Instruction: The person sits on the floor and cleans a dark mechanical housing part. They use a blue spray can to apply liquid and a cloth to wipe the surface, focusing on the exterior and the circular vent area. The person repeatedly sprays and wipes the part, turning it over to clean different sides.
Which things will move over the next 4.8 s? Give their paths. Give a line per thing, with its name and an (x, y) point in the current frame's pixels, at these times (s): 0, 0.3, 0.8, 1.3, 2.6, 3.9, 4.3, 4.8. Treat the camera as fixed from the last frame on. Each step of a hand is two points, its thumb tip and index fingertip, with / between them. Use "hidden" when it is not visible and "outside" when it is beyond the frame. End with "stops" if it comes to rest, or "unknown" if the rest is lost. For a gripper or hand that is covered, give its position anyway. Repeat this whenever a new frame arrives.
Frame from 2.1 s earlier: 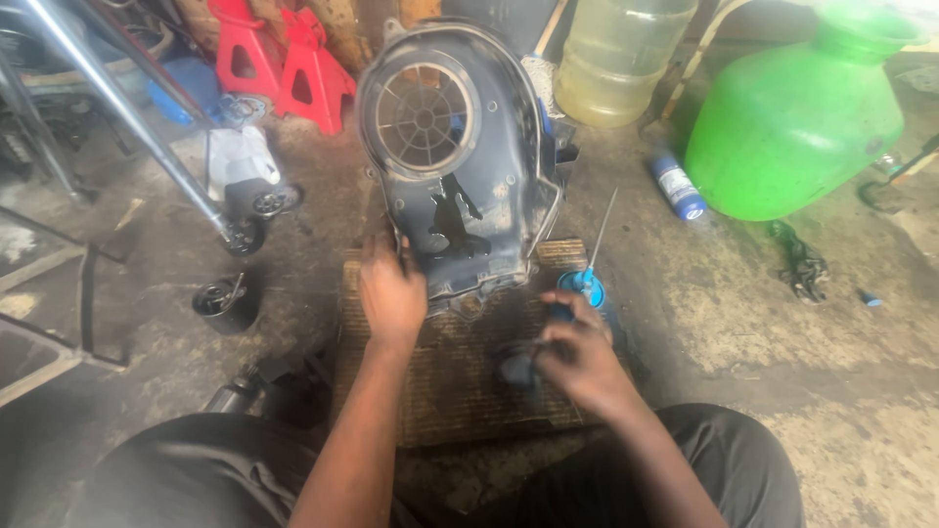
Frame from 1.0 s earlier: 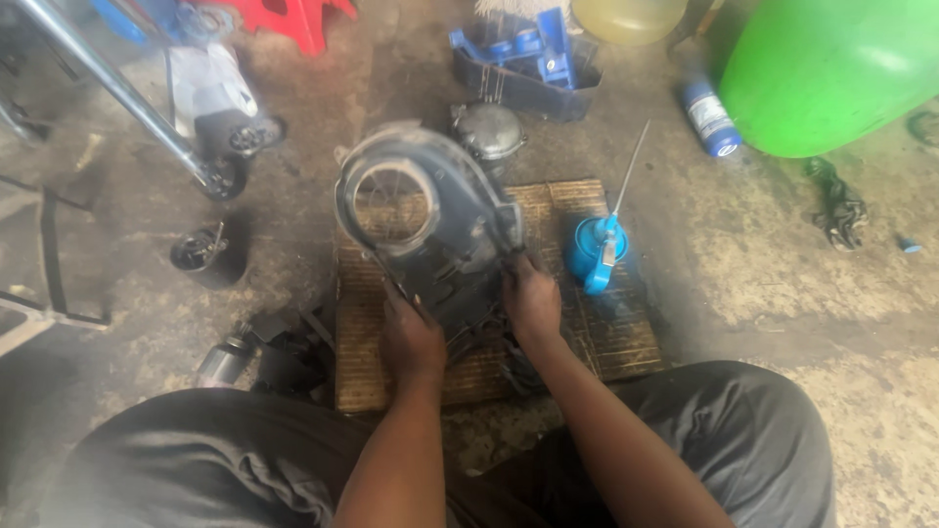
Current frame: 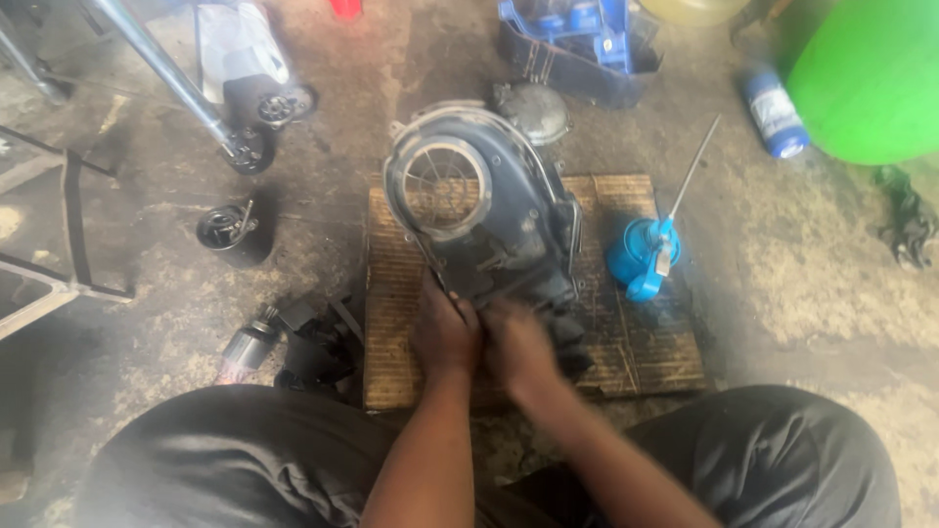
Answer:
dark housing cover with round vent: (484, 223) (489, 223) (481, 226) (491, 223) (486, 244) (548, 180) stops
dark gray cloth: (555, 346) (562, 339) (549, 345) (567, 339) (555, 290) (528, 253) (544, 252) (581, 256)
left hand: (456, 295)/(427, 263) (461, 299)/(427, 265) (455, 302)/(426, 268) (465, 300)/(433, 264) (409, 202)/(406, 201) (499, 177)/(487, 119) (504, 185)/(499, 122) (496, 192)/(492, 130)
right hand: (514, 319)/(509, 308) (519, 316)/(513, 293) (555, 305)/(548, 298) (526, 323)/(512, 313) (552, 262)/(548, 255) (506, 300)/(501, 266) (511, 296)/(499, 271) (528, 278)/(524, 256)

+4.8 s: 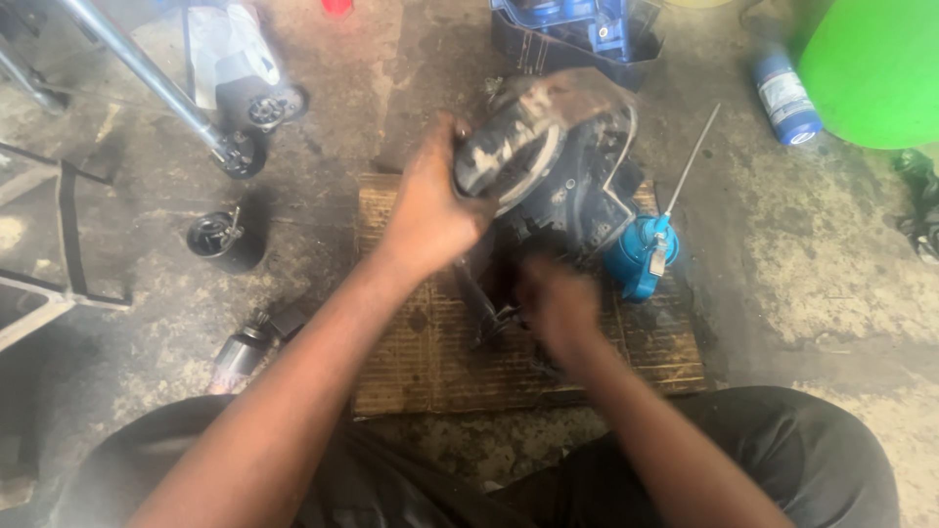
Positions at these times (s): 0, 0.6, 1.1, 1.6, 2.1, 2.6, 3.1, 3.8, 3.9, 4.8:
dark gray cloth: (543, 301) (562, 320) (558, 321) (551, 308) (551, 327) (526, 367) (511, 355) (521, 360) (518, 358) (546, 356)
left hand: (483, 201)/(477, 134) (488, 202)/(479, 142) (475, 199)/(475, 143) (480, 190)/(473, 153) (477, 188)/(470, 150) (464, 191)/(467, 152) (459, 179)/(459, 141) (466, 179)/(468, 138) (469, 177)/(467, 136) (459, 179)/(460, 139)
right hand: (530, 282)/(525, 259) (569, 277)/(573, 220) (573, 261)/(573, 197) (565, 310)/(573, 258) (570, 278)/(570, 261) (520, 357)/(505, 329) (509, 368)/(507, 330) (526, 335)/(513, 316) (523, 335)/(506, 311) (569, 331)/(564, 307)

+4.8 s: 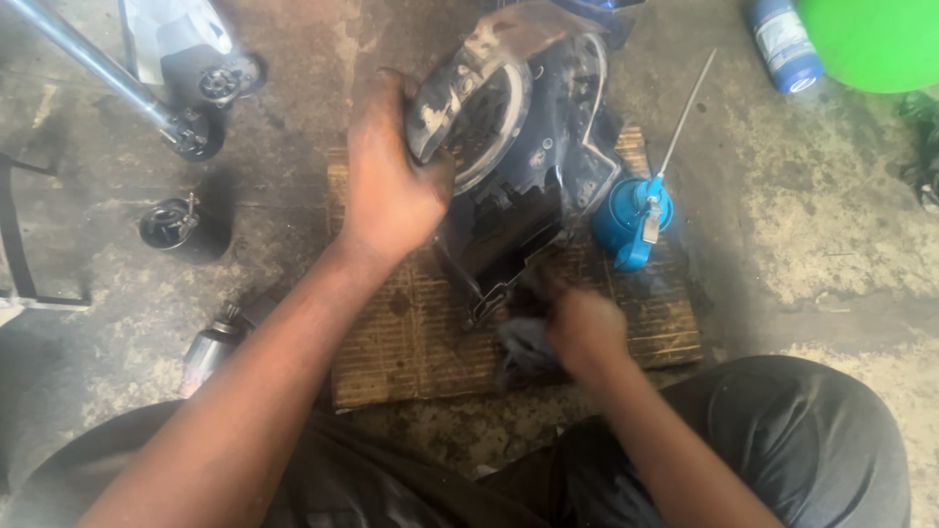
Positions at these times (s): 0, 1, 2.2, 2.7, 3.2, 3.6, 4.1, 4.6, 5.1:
dark housing cover with round vent: (511, 158) (515, 163) (513, 159) (505, 163) (506, 156) (499, 155) (507, 159) (492, 158) (496, 150)
dark gray cloth: (528, 340) (544, 315) (534, 319) (528, 326) (536, 316) (528, 298) (721, 218) (555, 313) (482, 291)
left hand: (422, 159)/(419, 114) (425, 161)/(418, 111) (419, 144)/(412, 101) (415, 151)/(408, 102) (411, 142)/(401, 93) (410, 134)/(405, 97) (419, 130)/(405, 98) (402, 142)/(398, 104) (402, 132)/(393, 90)
right hand: (551, 314)/(546, 289) (564, 278)/(564, 270) (573, 289)/(558, 242) (542, 289)/(522, 267) (530, 259)/(521, 229) (545, 240)/(549, 237) (757, 207)/(740, 208) (537, 247)/(539, 225) (496, 306)/(487, 289)

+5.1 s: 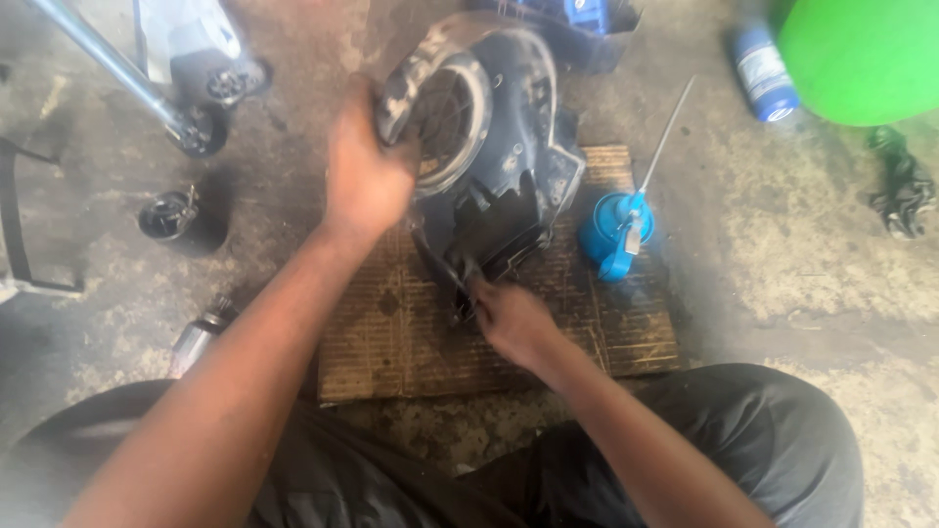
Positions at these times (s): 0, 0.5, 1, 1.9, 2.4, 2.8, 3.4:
dark housing cover with round vent: (484, 158) (455, 176) (445, 177) (460, 182) (468, 179) (481, 174) (488, 178)
dark gray cloth: (472, 293) (510, 310) (476, 333) (495, 319) (480, 332) (474, 332) (488, 352)
left hand: (401, 141)/(393, 104) (368, 141)/(351, 121) (366, 139)/(353, 121) (372, 151)/(363, 125) (373, 141)/(377, 118) (388, 148)/(393, 117) (399, 154)/(399, 125)
right hand: (485, 307)/(477, 292) (509, 332)/(505, 310) (475, 366)/(478, 349) (498, 340)/(495, 327) (506, 358)/(483, 329) (496, 365)/(473, 330) (487, 353)/(474, 335)

